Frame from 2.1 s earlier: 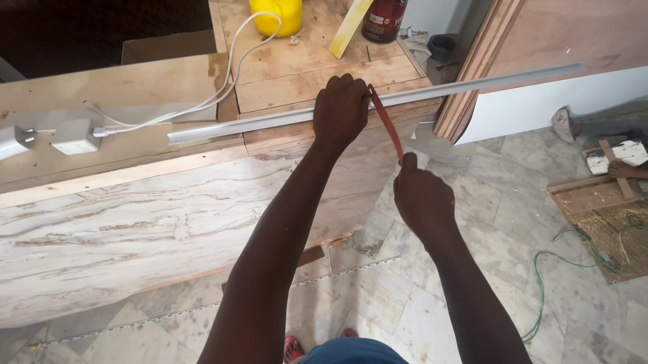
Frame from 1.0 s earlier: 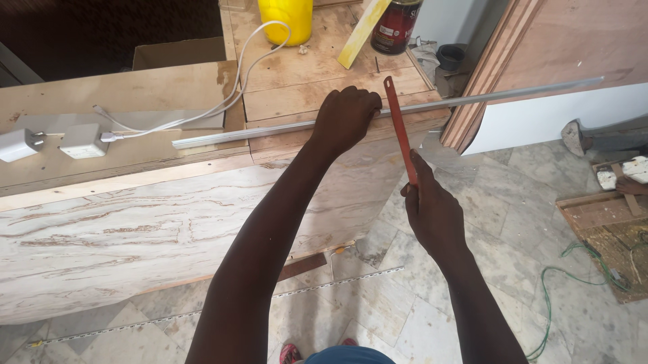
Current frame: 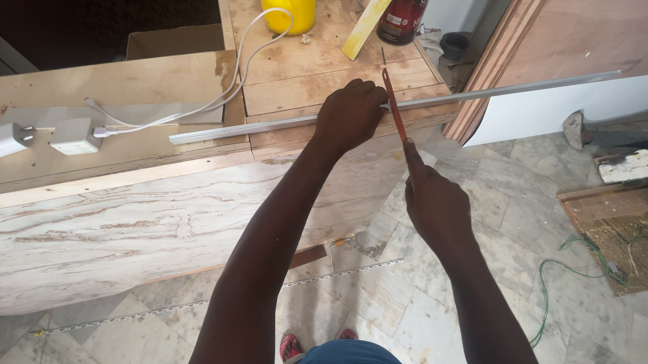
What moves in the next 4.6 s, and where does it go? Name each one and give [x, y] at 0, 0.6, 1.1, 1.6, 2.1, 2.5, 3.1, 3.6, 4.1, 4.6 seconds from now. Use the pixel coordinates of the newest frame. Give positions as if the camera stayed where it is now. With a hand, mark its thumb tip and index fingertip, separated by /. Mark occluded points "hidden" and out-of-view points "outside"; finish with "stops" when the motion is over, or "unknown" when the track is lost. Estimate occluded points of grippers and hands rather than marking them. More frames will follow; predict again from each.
red hacksaw blade: [403, 139] [399, 145] [415, 145] [403, 132] [401, 123] [397, 130] [398, 131] [395, 127] [400, 141] [409, 120]
right hand: [409, 183]/[412, 140] [407, 190]/[409, 147] [420, 194]/[425, 152] [407, 175]/[411, 134] [405, 168]/[408, 124] [399, 174]/[402, 133] [403, 175]/[406, 133] [401, 174]/[403, 135] [406, 185]/[408, 143] [412, 170]/[417, 127]

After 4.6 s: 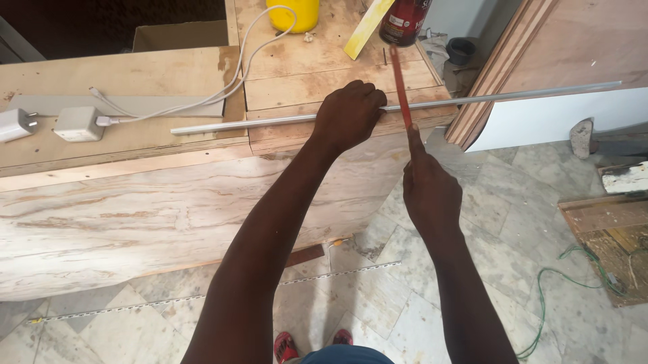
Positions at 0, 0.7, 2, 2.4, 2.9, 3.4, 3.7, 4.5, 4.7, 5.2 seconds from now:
red hacksaw blade: [407, 119] [394, 115] [400, 123] [396, 127] [396, 130] [417, 169] [425, 166] [542, 201] [533, 194] [580, 201]
right hand: [408, 169]/[414, 127] [397, 161]/[400, 116] [403, 170]/[408, 129] [400, 174]/[404, 133] [397, 181]/[402, 137] [417, 204]/[434, 167] [426, 198]/[439, 171] [559, 299]/[545, 177] [547, 302]/[542, 168] [574, 287]/[559, 140]

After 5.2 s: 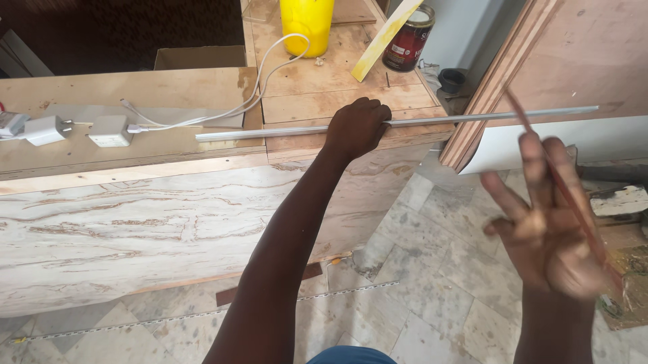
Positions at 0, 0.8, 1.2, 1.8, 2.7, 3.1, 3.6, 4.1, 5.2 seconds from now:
red hacksaw blade: [563, 188] [403, 130] [398, 139] [401, 142] [400, 142] [401, 161] [401, 144] [399, 138] [401, 150]
right hand: [562, 257]/[543, 142] [400, 134]/[404, 134] [395, 139]/[399, 116] [399, 147]/[405, 140] [398, 145]/[405, 139] [400, 164]/[406, 156] [398, 152]/[404, 146] [400, 150]/[406, 144] [399, 163]/[404, 154]

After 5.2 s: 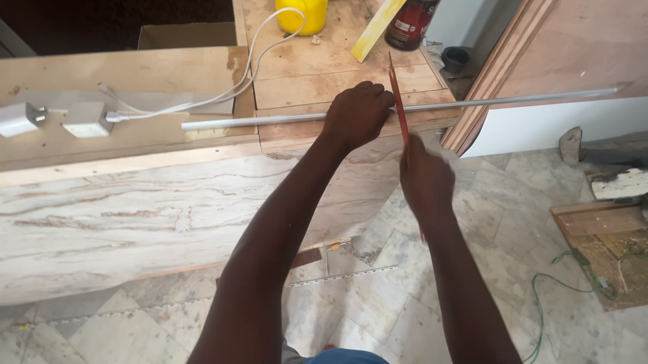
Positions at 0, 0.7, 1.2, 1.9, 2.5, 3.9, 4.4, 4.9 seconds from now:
red hacksaw blade: [406, 140] [404, 134] [406, 160] [404, 159] [403, 129] [403, 134] [405, 150] [400, 132]
right hand: [404, 154]/[410, 143] [404, 149]/[411, 138] [407, 161]/[413, 150] [403, 161]/[409, 149] [402, 148]/[408, 135] [402, 149]/[408, 138] [403, 153]/[408, 142] [400, 141]/[407, 132]

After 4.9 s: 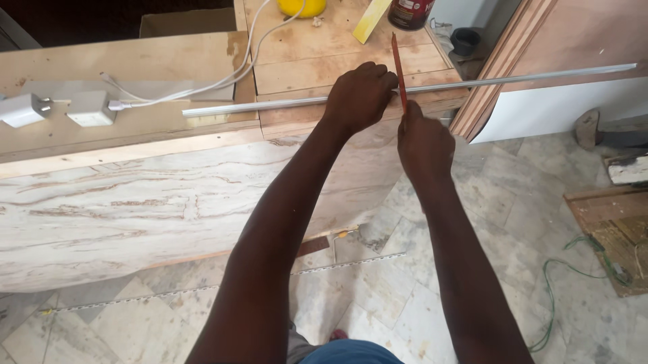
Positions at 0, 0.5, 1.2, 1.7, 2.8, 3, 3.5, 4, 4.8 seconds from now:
red hacksaw blade: [405, 109] [409, 140] [408, 143] [409, 113] [410, 152] [410, 152] [408, 141] [412, 132] [404, 109]
right hand: [405, 118]/[412, 109] [410, 138]/[415, 124] [407, 145]/[414, 129] [406, 123]/[411, 111] [409, 160]/[414, 140] [412, 174]/[419, 153] [407, 160]/[416, 141] [407, 153]/[415, 132] [402, 131]/[411, 111]

